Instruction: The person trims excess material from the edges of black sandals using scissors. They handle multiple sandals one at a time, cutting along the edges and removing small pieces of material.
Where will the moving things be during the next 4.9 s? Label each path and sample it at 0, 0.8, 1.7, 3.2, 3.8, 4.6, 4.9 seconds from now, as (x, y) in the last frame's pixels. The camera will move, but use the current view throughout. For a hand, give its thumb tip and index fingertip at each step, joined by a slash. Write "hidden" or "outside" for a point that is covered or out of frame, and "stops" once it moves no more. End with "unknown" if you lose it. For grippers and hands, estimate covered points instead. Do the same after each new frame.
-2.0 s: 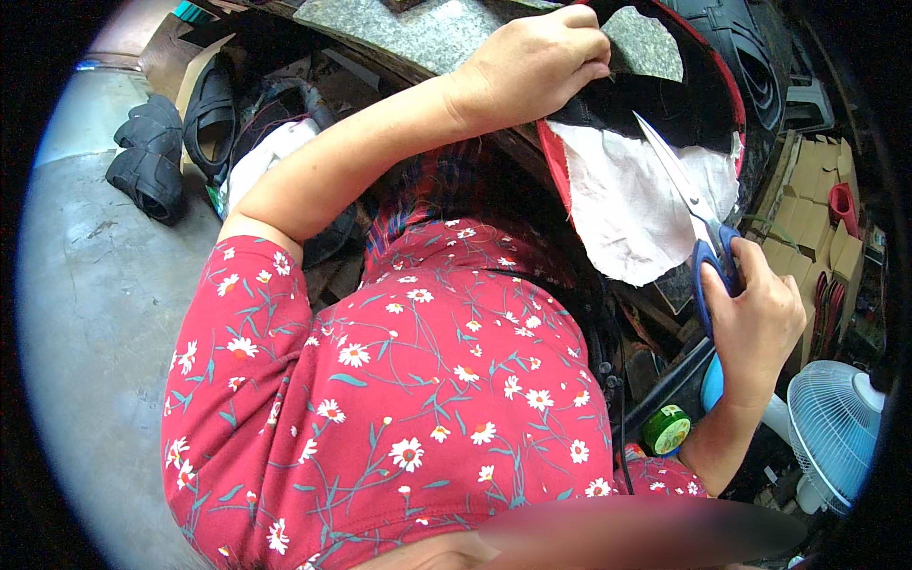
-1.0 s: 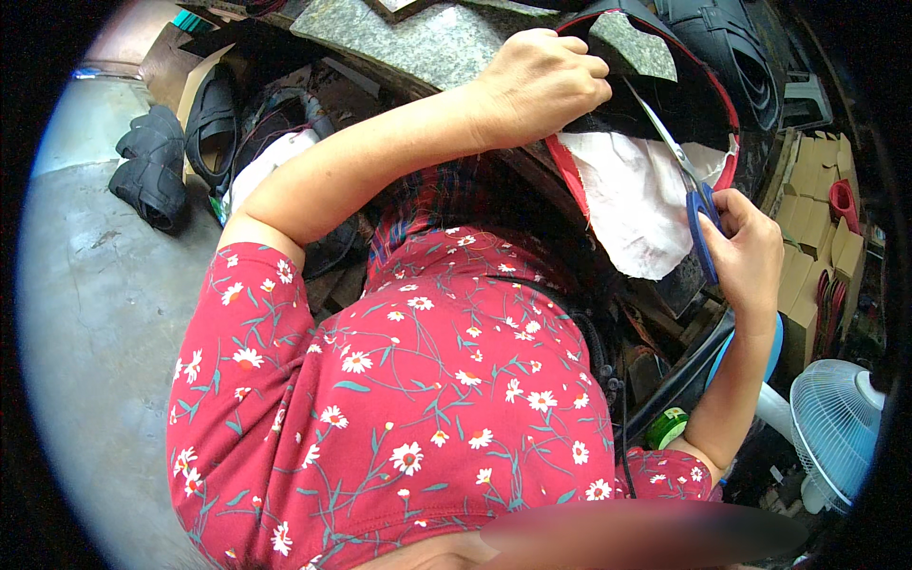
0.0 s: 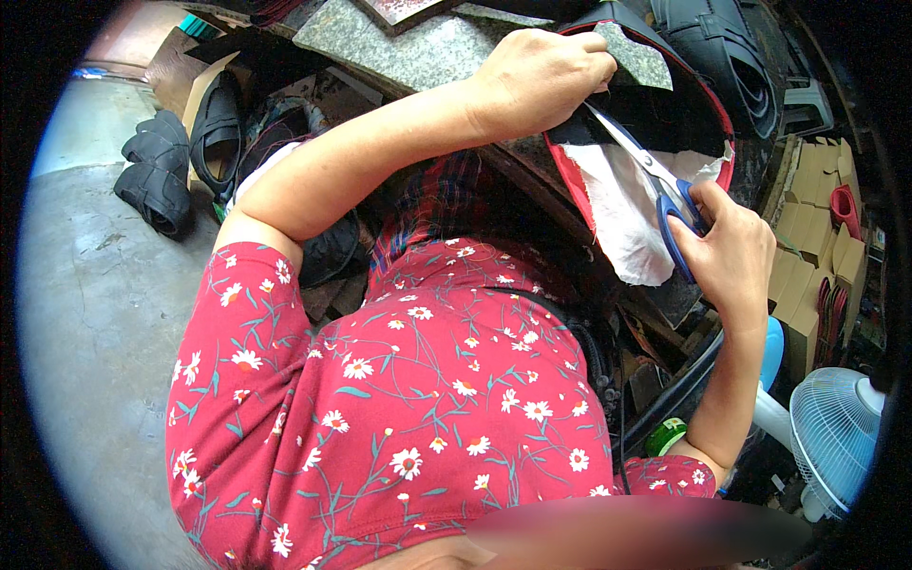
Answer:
blue-handled scissors: (656, 171) (690, 205) (803, 237) (743, 192) (745, 192) (770, 213) (769, 216)
black sandal upper with red and white lining: (644, 134) (646, 139) (662, 133) outside outside (555, 4) (555, 4)
black sandal upper with red and white lining: (720, 54) (720, 54) (720, 54) (720, 54) (720, 54) (707, 10) (721, 15)
left hand: (599, 88)/(597, 77) (584, 110)/(588, 99) (575, 168)/(616, 163) (661, 41)/(648, 11) (687, 43)/(676, 9) (739, 123)/(745, 117) (733, 124)/(745, 123)
right hand: (674, 217)/(695, 202) (705, 256)/(724, 236) (792, 272)/(791, 249) (721, 221)/(716, 206) (730, 218)/(717, 205) (760, 230)/(734, 205) (760, 230)/(734, 204)

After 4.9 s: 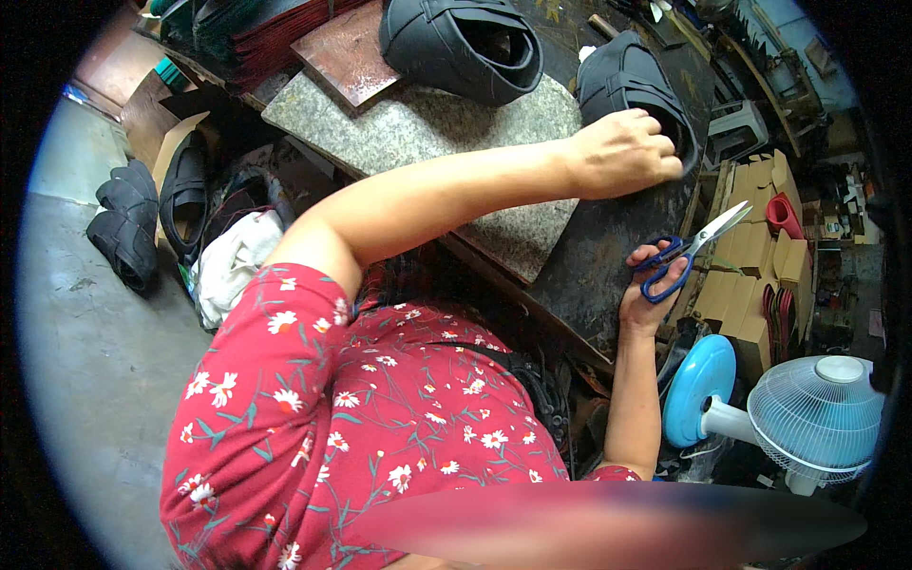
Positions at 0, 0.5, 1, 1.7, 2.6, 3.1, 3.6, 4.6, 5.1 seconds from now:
blue-handled scissors: (694, 245) (648, 232) (653, 231) (653, 203) (712, 202) (620, 277) (625, 329) (613, 307) (615, 310)
black sandal upper with red and white lining: (634, 91) (528, 212) (540, 225) (548, 232) (571, 222) (543, 258) (521, 267) (514, 252) (512, 253)
left hand: (652, 174)/(664, 171) (522, 351)/(551, 335) (506, 200)/(520, 179) (521, 215)/(519, 196) (514, 304)/(553, 260) (516, 330)/(539, 266) (565, 239)/(577, 221) (570, 217)/(578, 211) (569, 216)/(582, 215)
right hand: (686, 259)/(662, 242) (647, 275)/(655, 254) (691, 271)/(696, 232) (712, 230)/(706, 167) (722, 240)/(723, 225) (636, 313)/(640, 302) (631, 367)/(650, 334) (614, 339)/(624, 327) (616, 344)/(625, 333)

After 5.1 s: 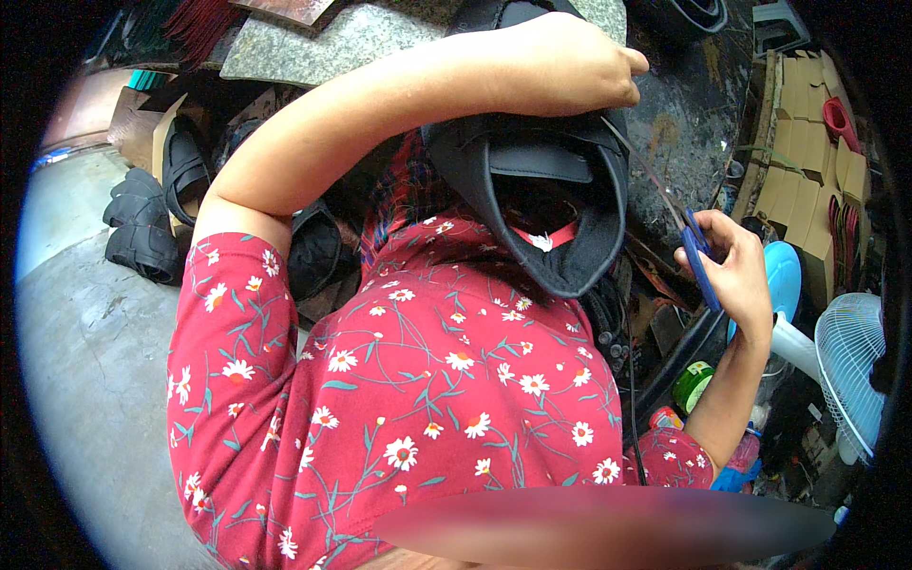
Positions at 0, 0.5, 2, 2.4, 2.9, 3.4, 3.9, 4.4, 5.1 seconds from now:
blue-handled scissors: (674, 208) (680, 216) (693, 208) (702, 228) (792, 158) (713, 153) (645, 158) (639, 127) (654, 138)
black sandal upper with red and white lining: (534, 142) (532, 137) (537, 147) (531, 132) (630, 150) (607, 106) (587, 111) (572, 109) (584, 103)
left hand: (602, 93)/(618, 91) (597, 97)/(613, 97) (604, 96)/(605, 80) (468, 90)/(455, 59) (602, 150)/(666, 124) (516, 36)/(513, 21) (526, 38)/(549, 4) (490, 64)/(506, 26) (521, 85)/(511, 82)
right hand: (678, 250)/(688, 237) (685, 261)/(699, 242) (711, 251)/(725, 237) (691, 245)/(700, 226) (797, 185)/(780, 163) (725, 201)/(733, 172) (656, 226)/(670, 197) (662, 178)/(679, 150) (672, 199)/(689, 170)

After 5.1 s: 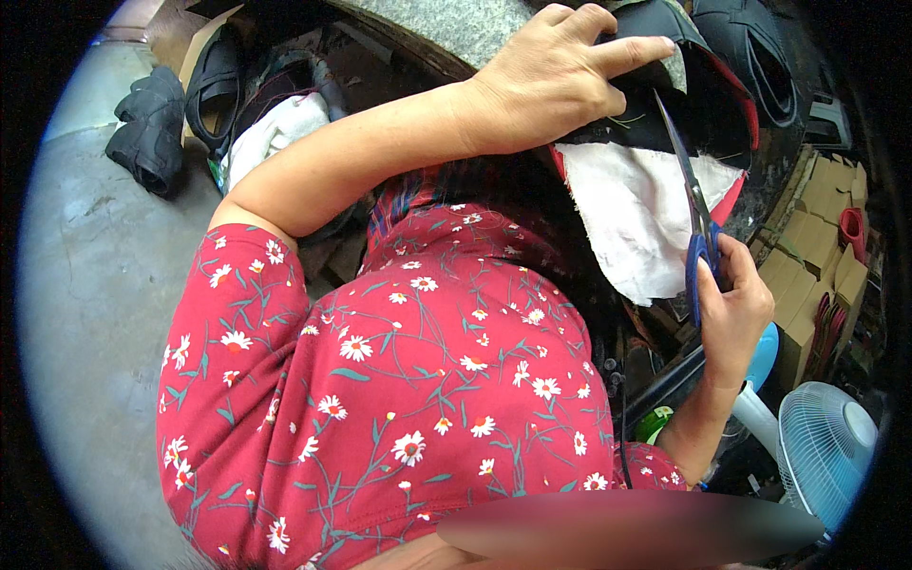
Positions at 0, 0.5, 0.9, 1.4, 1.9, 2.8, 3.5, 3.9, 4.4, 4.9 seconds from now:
blue-handled scissors: (695, 199) (654, 186) (697, 227) (722, 231) (730, 229) (726, 222) (727, 254) (727, 245) (718, 242) (752, 244)
black sandal upper with red and white lining: (653, 150) (665, 143) (672, 150) (643, 143) (639, 137) (635, 135) (641, 158) (646, 153) (662, 146) (688, 157)
left hand: (602, 112)/(592, 104) (617, 87)/(603, 70) (653, 69)/(652, 54) (694, 120)/(712, 126) (694, 119)/(701, 116) (703, 118)/(710, 111) (685, 155)/(689, 149) (694, 148)/(703, 142) (733, 139)/(737, 123) (596, 191)/(654, 163)
right hand: (694, 259)/(716, 239) (663, 242)/(687, 223) (699, 284)/(724, 268) (723, 286)/(750, 273) (731, 277)/(753, 267) (730, 270)/(754, 265) (731, 303)/(754, 292) (730, 296)/(754, 286) (721, 296)/(743, 283) (748, 293)/(770, 280)

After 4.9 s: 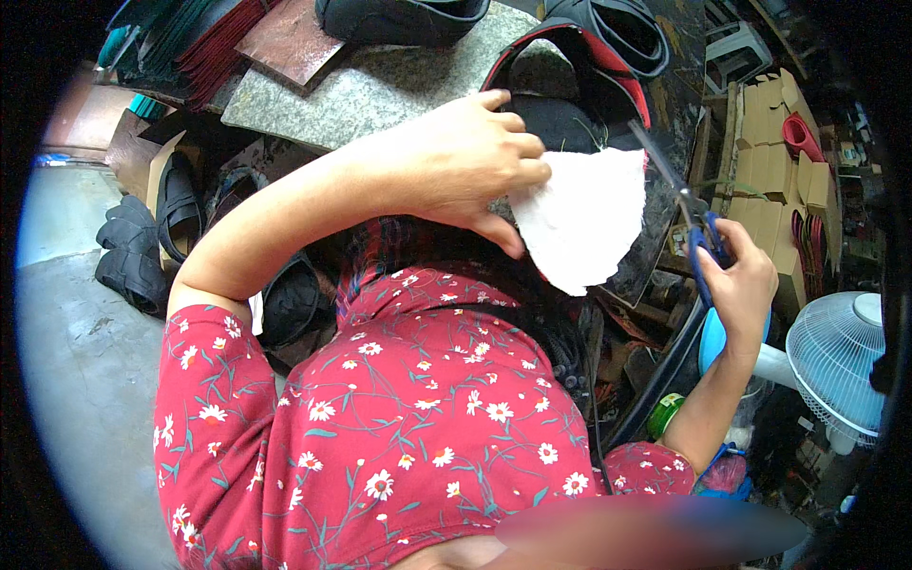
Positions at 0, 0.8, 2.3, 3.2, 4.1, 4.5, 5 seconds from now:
blue-handled scissors: (684, 199) (662, 197) (660, 199) (675, 236) (692, 183) (687, 169) (686, 169)
black sandal upper with red and white lining: (573, 150) (591, 156) (566, 162) (580, 170) (461, 45) stops
left hand: (501, 217)/(544, 170) (559, 202)/(543, 168) (597, 136)/(598, 133) (574, 186)/(606, 142) outside (503, 56)/outside (626, 123)/(649, 73)
right hand: (699, 248)/(716, 225) (687, 237)/(701, 218) (688, 241)/(703, 221) (693, 273)/(705, 255) (678, 200)/(672, 192) (671, 188)/(665, 182) (672, 188)/(661, 181)

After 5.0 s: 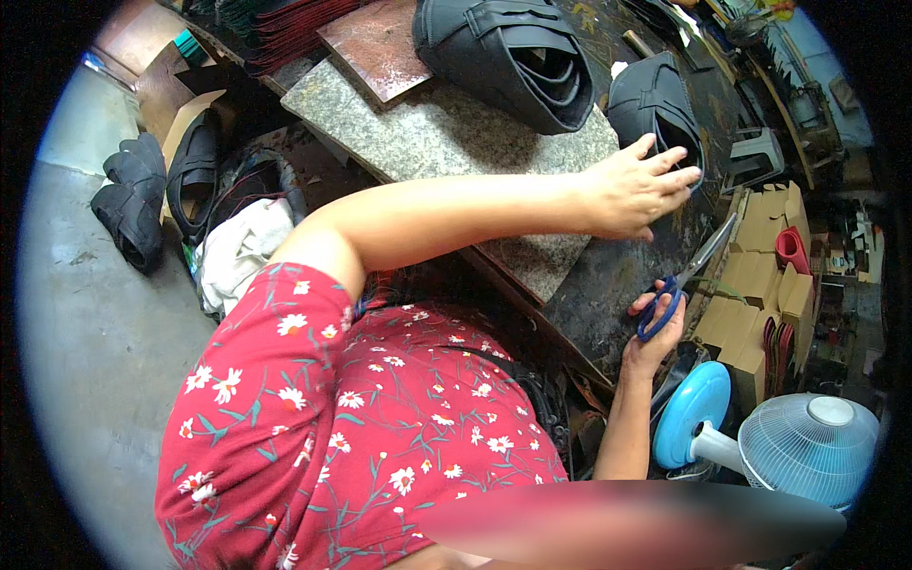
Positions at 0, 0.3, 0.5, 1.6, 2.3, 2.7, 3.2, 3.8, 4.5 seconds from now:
blue-handled scissors: (684, 276) (689, 279) (666, 320) (645, 297) (633, 264) (647, 254) (654, 257) (664, 242) (644, 254)
black sandal upper with red and white lining: (653, 111) (681, 137) (708, 165) (549, 276) (552, 284) stops
left hand: (646, 228)/(678, 190) (655, 204)/(664, 203) (653, 287)/(655, 277) (496, 236)/(544, 183) (531, 227)/(532, 213) (528, 242)/(523, 229) (524, 263)/(520, 240) (524, 230)/(518, 220) (500, 260)/(521, 245)
right hand: (668, 291)/(659, 282) (672, 291)/(661, 280) (681, 301)/(670, 287) (652, 333)/(665, 306) (703, 307)/(703, 253) (714, 294)/(717, 228) (707, 292)/(708, 237) (720, 284)/(723, 223) (692, 288)/(702, 250)

